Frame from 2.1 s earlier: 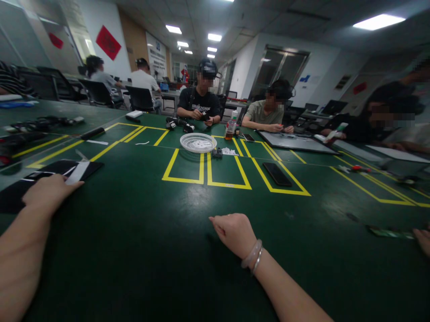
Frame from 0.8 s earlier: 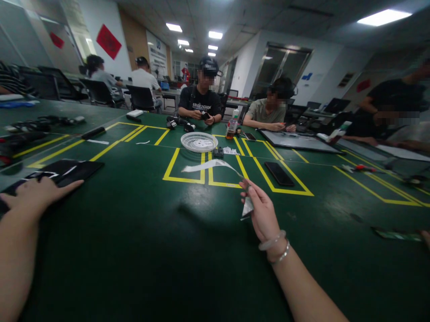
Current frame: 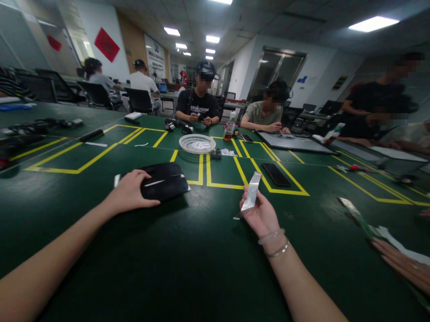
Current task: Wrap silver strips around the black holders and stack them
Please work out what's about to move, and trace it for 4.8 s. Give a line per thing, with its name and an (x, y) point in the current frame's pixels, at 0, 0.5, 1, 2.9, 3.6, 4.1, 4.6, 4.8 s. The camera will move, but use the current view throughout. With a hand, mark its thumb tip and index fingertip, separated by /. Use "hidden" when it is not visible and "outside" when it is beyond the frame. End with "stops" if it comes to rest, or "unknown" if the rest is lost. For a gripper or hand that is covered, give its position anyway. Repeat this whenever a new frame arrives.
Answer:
flat silver ribbon strip: (254, 184) (251, 172) (175, 221) (79, 181) (177, 212) (255, 180) (256, 188) (256, 188)
glossy black rectangular holder: (159, 182) (184, 210) (180, 209) (54, 185) (54, 185) (73, 180) (90, 175) (152, 179)
left hand: (158, 199)/(150, 179) (181, 235)/(185, 201) (181, 240)/(189, 223) (94, 184)/(78, 195) (170, 214)/(176, 202) unknown
right hand: (253, 188)/(249, 186) (243, 189)/(246, 179) (203, 226)/(196, 214) (221, 215)/(227, 230) (206, 229)/(200, 217) (257, 184)/(256, 183) stops

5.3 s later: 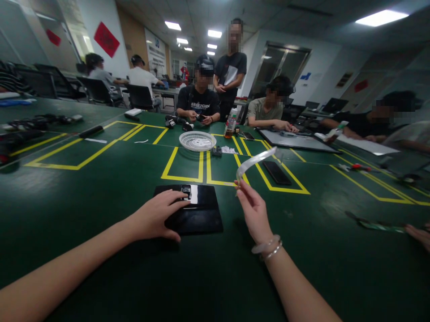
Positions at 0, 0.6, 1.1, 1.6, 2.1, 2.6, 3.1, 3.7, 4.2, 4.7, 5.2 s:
flat silver ribbon strip: (250, 163) (170, 221) (172, 220) (170, 220) (105, 173) (81, 177) (103, 173) (178, 215) (222, 163) (247, 177) (247, 181)
glossy black rectangular holder: (187, 209) (182, 208) (184, 208) (182, 209) (99, 166) (59, 180) (59, 180) (59, 180) (103, 189) (147, 199) (190, 208)
left hand: (178, 237)/(191, 207) (181, 236)/(189, 219) (182, 235)/(190, 214) (178, 231)/(187, 200) (113, 173)/(104, 162) (97, 178)/(89, 191) (113, 177)/(121, 174) (175, 220)/(184, 209) unknown
right hand: (238, 191)/(237, 179) (213, 224)/(198, 219) (210, 225)/(197, 220) (212, 221)/(201, 218) (212, 220)/(204, 216) (218, 216)/(208, 216) (216, 215)/(207, 214) (204, 230)/(204, 224) (240, 187)/(239, 184) (251, 187)/(247, 184) (247, 186)/(248, 181)

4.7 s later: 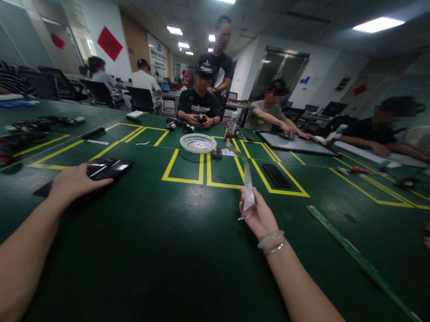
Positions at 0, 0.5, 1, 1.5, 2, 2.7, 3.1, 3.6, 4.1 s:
flat silver ribbon strip: (247, 179) (247, 183) (190, 191) (178, 217) (177, 218) (125, 179) (74, 177) (66, 180) (84, 178)
glossy black rectangular holder: (148, 200) (191, 209) (188, 209) (188, 208) (188, 209) (132, 168) (62, 175) (54, 177) (56, 177)
right hand: (251, 189)/(247, 187) (247, 188)/(247, 183) (218, 212)/(208, 206) (212, 224)/(202, 220) (212, 219)/(205, 213) (224, 205)/(221, 202) (231, 200)/(230, 199) (230, 201)/(230, 198) (228, 203)/(227, 200)

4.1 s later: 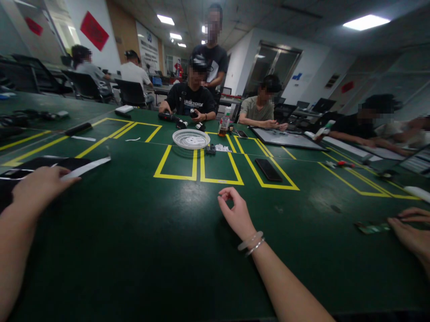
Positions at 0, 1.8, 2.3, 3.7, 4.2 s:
flat silver ribbon strip: (69, 176) (212, 174) (216, 157) (172, 215) (164, 207)
glossy black rectangular holder: (35, 175) (68, 173) (173, 202) (179, 205) (168, 197)
left hand: (83, 176)/(72, 176) (95, 176)/(75, 169) (168, 222)/(177, 196) (173, 231)/(183, 203) (169, 221)/(177, 193)
right hand: (221, 198)/(219, 196) (228, 186)/(229, 187) (234, 184)/(234, 181) (201, 221)/(197, 219) (215, 201)/(211, 197)

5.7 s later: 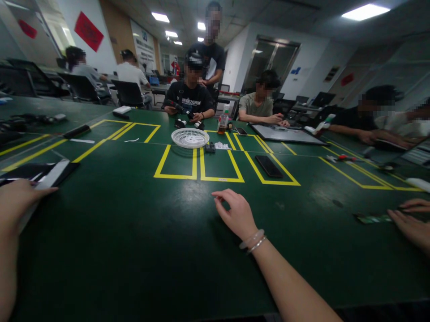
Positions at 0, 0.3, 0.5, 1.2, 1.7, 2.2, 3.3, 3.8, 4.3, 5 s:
flat silver ribbon strip: hidden hidden (139, 183) (178, 203) (227, 161) (238, 179) (183, 197) (179, 217) (174, 216) (106, 177)
glossy black rectangular holder: (21, 182) (21, 182) (21, 182) (21, 182) (36, 183) (42, 183) (181, 208) (183, 207) (183, 207) (105, 165)
right hand: (217, 200)/(213, 196) (216, 201)/(211, 197) (211, 208)/(207, 206) (204, 214)/(201, 202) (232, 182)/(234, 181) (239, 179)/(238, 182) (209, 208)/(206, 196) (204, 226)/(199, 220) (213, 204)/(208, 199) (223, 193)/(220, 192)

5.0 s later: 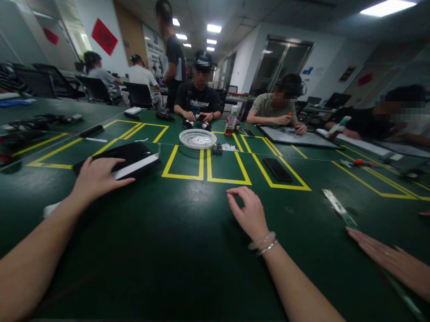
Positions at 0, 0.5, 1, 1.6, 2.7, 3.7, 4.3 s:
flat silver ribbon strip: (117, 175) (67, 180) (74, 179) (181, 214) (241, 180) (176, 214) (175, 215)
glossy black rectangular holder: (118, 164) (53, 180) (52, 180) (52, 180) hidden (184, 206) (184, 206)
left hand: (132, 175)/(123, 162) (88, 175)/(64, 172) (88, 177)/(70, 179) (172, 215)/(180, 209) unknown
right hand: (230, 196)/(227, 194) (228, 198)/(225, 197) (226, 200)/(223, 198) (208, 230)/(202, 212) (242, 187)/(239, 187) (214, 222)/(198, 214) (204, 230)/(196, 219)

